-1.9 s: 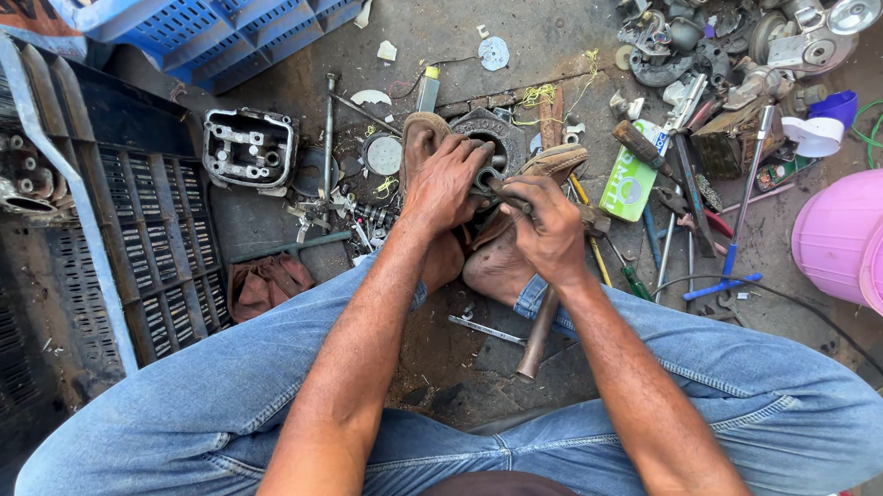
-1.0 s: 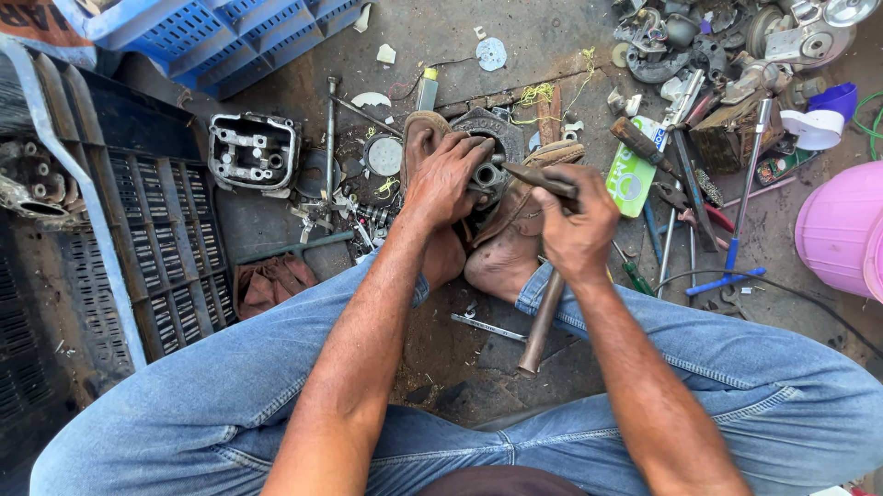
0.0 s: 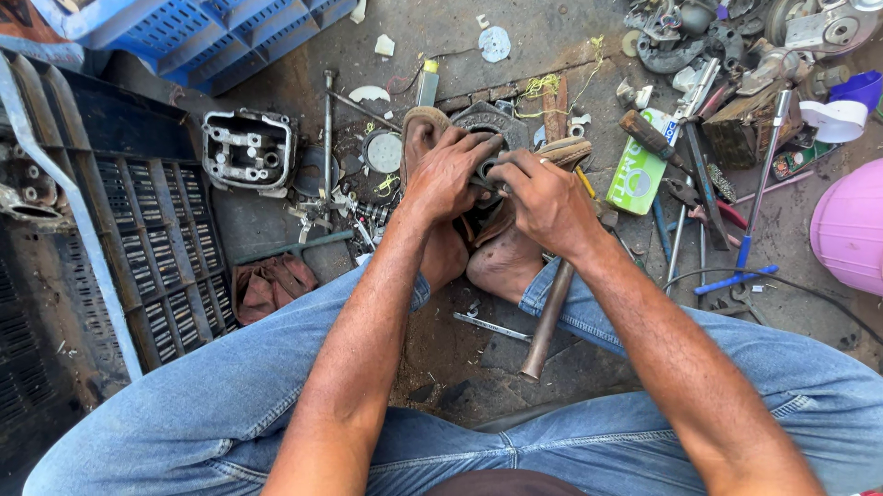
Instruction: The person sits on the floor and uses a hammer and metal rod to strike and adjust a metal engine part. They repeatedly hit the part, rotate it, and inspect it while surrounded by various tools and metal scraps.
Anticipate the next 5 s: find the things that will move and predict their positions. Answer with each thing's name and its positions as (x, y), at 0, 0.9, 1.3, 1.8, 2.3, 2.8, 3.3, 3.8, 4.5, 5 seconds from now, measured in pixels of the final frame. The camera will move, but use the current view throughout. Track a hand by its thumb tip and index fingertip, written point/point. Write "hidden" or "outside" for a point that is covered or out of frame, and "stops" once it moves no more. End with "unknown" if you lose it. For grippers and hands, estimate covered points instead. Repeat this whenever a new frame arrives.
short dark metal punch: (508, 176) (524, 179) (680, 159) (652, 220) (638, 183) (598, 189) (594, 187) (634, 237) stops
long steel hex-head bolt: (328, 134) (328, 134) (328, 134) (328, 134) (328, 134) (328, 134) (328, 134) (324, 120) (309, 65) (440, 80)
left hand: (481, 194)/(503, 133) (495, 196)/(503, 129) (498, 202)/(499, 136) (484, 206)/(490, 144) (493, 189)/(478, 133) (478, 195)/(486, 146) (481, 173)/(479, 125) (327, 115)/(314, 91) (319, 75)/(301, 64) (437, 83)/(427, 55)
right hand: (518, 188)/(497, 171) (515, 185)/(514, 167) (659, 177)/(692, 169) (638, 221)/(672, 207) (614, 180)/(645, 177) (579, 192)/(599, 176) (575, 191)/(596, 174) (481, 222)/(497, 165) (470, 196)/(482, 150) (475, 187)/(489, 150)

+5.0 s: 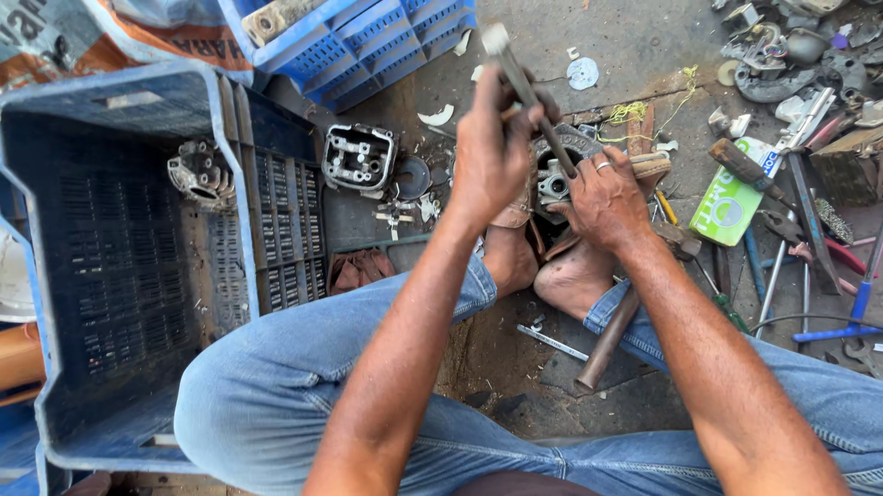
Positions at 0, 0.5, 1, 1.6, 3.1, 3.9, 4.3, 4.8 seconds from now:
small metal carburetor body: (553, 183) (553, 187) (563, 197) hidden (572, 188) stops
metal-handled hammer: (632, 303) (632, 303) (632, 303) (632, 303) (720, 297) (739, 275) (738, 263) (776, 240)
long steel hex-head bolt: (531, 99) (529, 138) (548, 191) (572, 204) (581, 191) (588, 182) (560, 177) (549, 121)
left hand: (528, 104)/(522, 80) (529, 140)/(523, 122) (554, 191)/(559, 164) (573, 223)/(583, 192) (569, 211)/(593, 187) (587, 207)/(598, 179) (560, 189)/(571, 172) (564, 133)/(564, 101)
right hand: (555, 206)/(571, 172) (557, 211)/(569, 172) (566, 213)/(574, 173) (572, 210)/(573, 176) (689, 293)/(683, 280) (709, 289)/(720, 263) (724, 270)/(722, 244) (752, 222)/(737, 221)

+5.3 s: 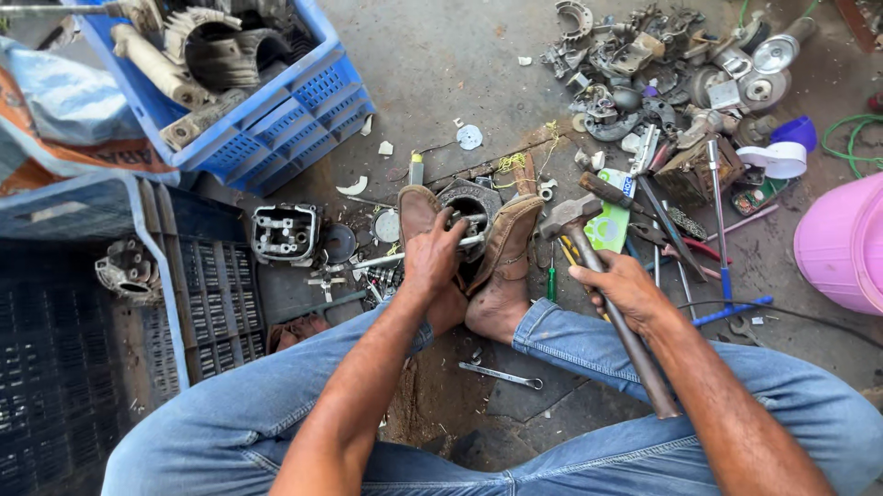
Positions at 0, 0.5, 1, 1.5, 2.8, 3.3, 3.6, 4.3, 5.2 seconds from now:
small metal carburetor body: (466, 229) (460, 229) (486, 245) (463, 257) (482, 298) (481, 294) (464, 273) (434, 246) (447, 233)
metal-handled hammer: (596, 269) (581, 283) (580, 310) stops
long steel hex-head bolt: (414, 254) (444, 258) (469, 313) (478, 332) (465, 326) (482, 340) (480, 331) (504, 316) (619, 209)
left hand: (454, 248)/(470, 212) (465, 256)/(456, 204) (447, 271)/(467, 235) (419, 258)/(475, 263) (438, 303)/(487, 249) (439, 315)/(484, 238) (410, 281)/(471, 235) (403, 278)/(445, 201) (456, 247)/(433, 215)
right hand: (572, 273)/(580, 272) (549, 271)/(557, 275) (540, 279)/(551, 293) (543, 282)/(557, 297) (548, 285)/(562, 263) (490, 341)/(468, 336) (486, 339)/(472, 336) (529, 336)/(523, 339) (617, 224)/(629, 218)

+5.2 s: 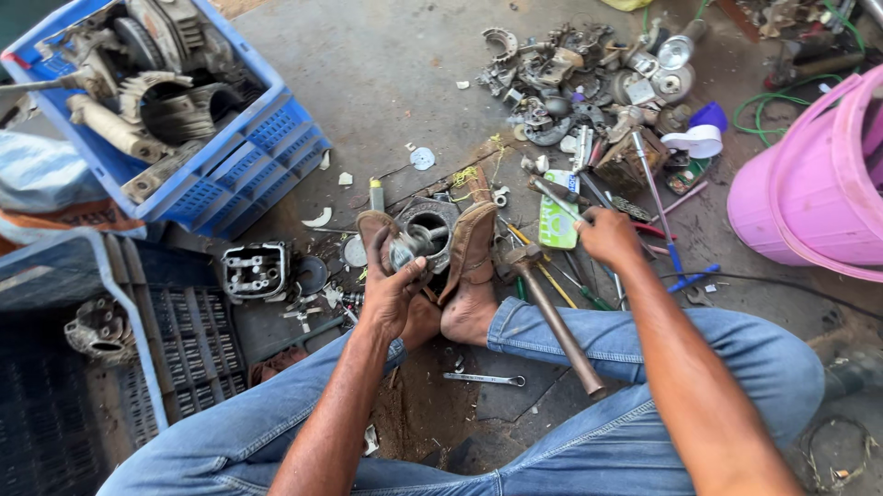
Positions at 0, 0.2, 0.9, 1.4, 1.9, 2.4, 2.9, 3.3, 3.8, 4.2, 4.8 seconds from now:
small metal carburetor body: (408, 248) (422, 239) (430, 237) (433, 242) (434, 244) (436, 247) (435, 244) stops
long steel hex-head bolt: (566, 205) (566, 223) (568, 240) (568, 243) (569, 242) (570, 243) (571, 244) (570, 243) (569, 247) (568, 242) (593, 250)
left hand: (420, 261)/(395, 235) (426, 253)/(411, 226) (444, 245)/(408, 217) (421, 253)/(421, 228) (420, 259)/(425, 224) (422, 260)/(434, 233) (419, 263)/(438, 229) (417, 257)/(436, 227) (423, 269)/(438, 215) (431, 268)/(433, 212) (423, 214)/(402, 176)
right hand: (566, 220)/(577, 213) (568, 240)/(581, 235) (573, 264)/(591, 255) (567, 261)/(588, 255) (569, 263)/(590, 256) (574, 266)/(591, 256) (573, 266)/(591, 257) (572, 266)/(590, 257) (582, 270)/(587, 257) (576, 263)/(583, 250) (610, 231)/(648, 210)

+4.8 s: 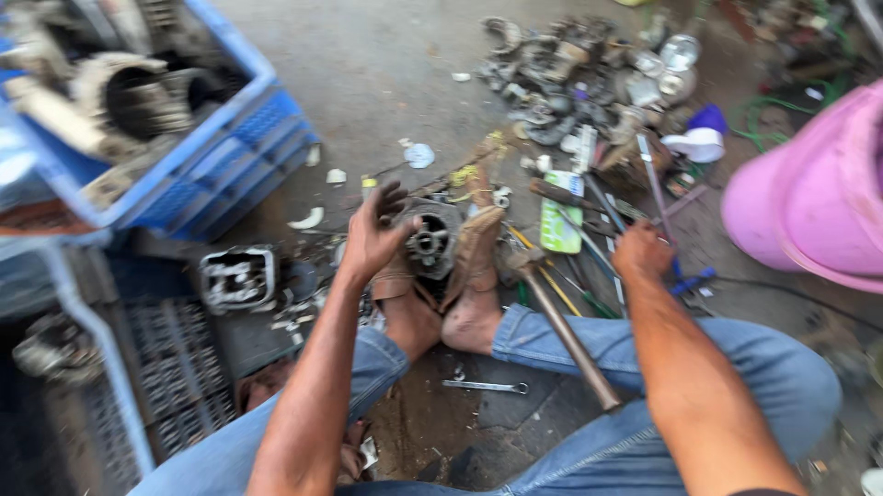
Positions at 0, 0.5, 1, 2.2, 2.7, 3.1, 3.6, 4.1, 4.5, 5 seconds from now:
metal-handled hammer: (555, 314) (555, 314) (551, 313) (558, 319) (558, 305) (563, 259) (677, 208) (549, 259) (648, 252) (594, 272)
long dark steel chisel: (607, 209) (531, 185) (395, 227) (411, 229) (460, 243) (465, 228) (456, 218) (466, 244) (520, 259) (541, 271)
left hand: (423, 218)/(399, 175) (450, 208)/(448, 195) (373, 177)/(391, 210) (437, 215)/(432, 232) (488, 238)/(478, 223) (482, 227)/(471, 216) (482, 213)/(465, 208) (494, 239)/(486, 223) (529, 259)/(523, 243) (549, 282)/(550, 267)
right hand: (609, 233)/(647, 211) (542, 232)/(530, 231) (537, 273)/(552, 260) (528, 294)/(550, 271) (529, 303)/(546, 294) (564, 288)/(557, 258) (686, 299)/(674, 240) (571, 302)/(584, 306) (666, 290)/(641, 298) (585, 273)/(587, 283)

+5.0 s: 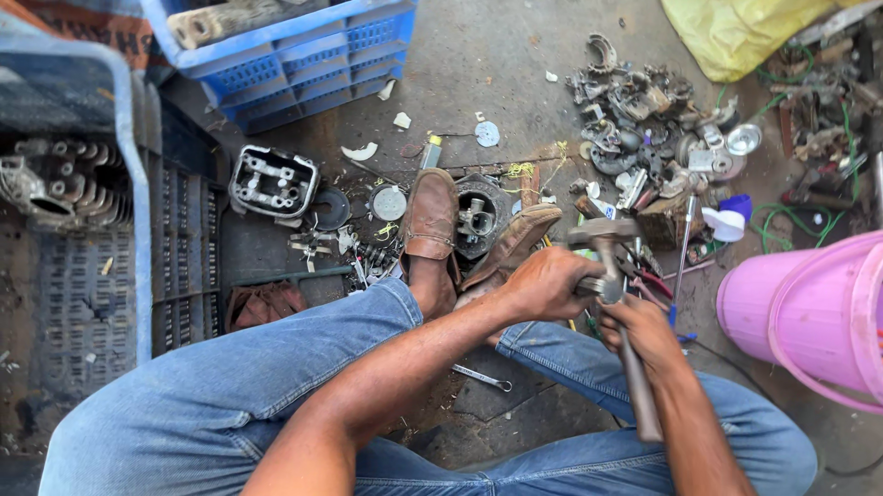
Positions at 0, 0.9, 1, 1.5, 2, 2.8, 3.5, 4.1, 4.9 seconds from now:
small metal carburetor body: (473, 220) (473, 220) (473, 220) (473, 220) (473, 220) (474, 221) (521, 215) (564, 275) (579, 301)
metal-handled hammer: (621, 303) (572, 307) (576, 310) stops
long dark steel chisel: (593, 285) (509, 376) (488, 367) (445, 322) (450, 337) (437, 354) (437, 354) hidden hidden
red-handled pliers: (644, 278) (644, 278) (644, 278) (644, 278) (632, 278) (633, 279) (661, 288) (588, 366) (614, 394)
left hand: (588, 298)/(595, 284) (487, 387)/(491, 371) (474, 379)/(472, 368) (451, 332)/(438, 326) (439, 347)/(432, 325) (455, 248)/(473, 207) (512, 213)/(499, 189) (556, 302)/(568, 261) (545, 323)/(586, 284)
right hand: (605, 301)/(601, 311) (512, 307)/(530, 302) (513, 307)/(533, 299) (530, 293)/(553, 278) (615, 288)/(624, 280) (609, 285)/(634, 267) (642, 281)/(624, 278) (568, 397)/(566, 374) (585, 412)/(573, 387)

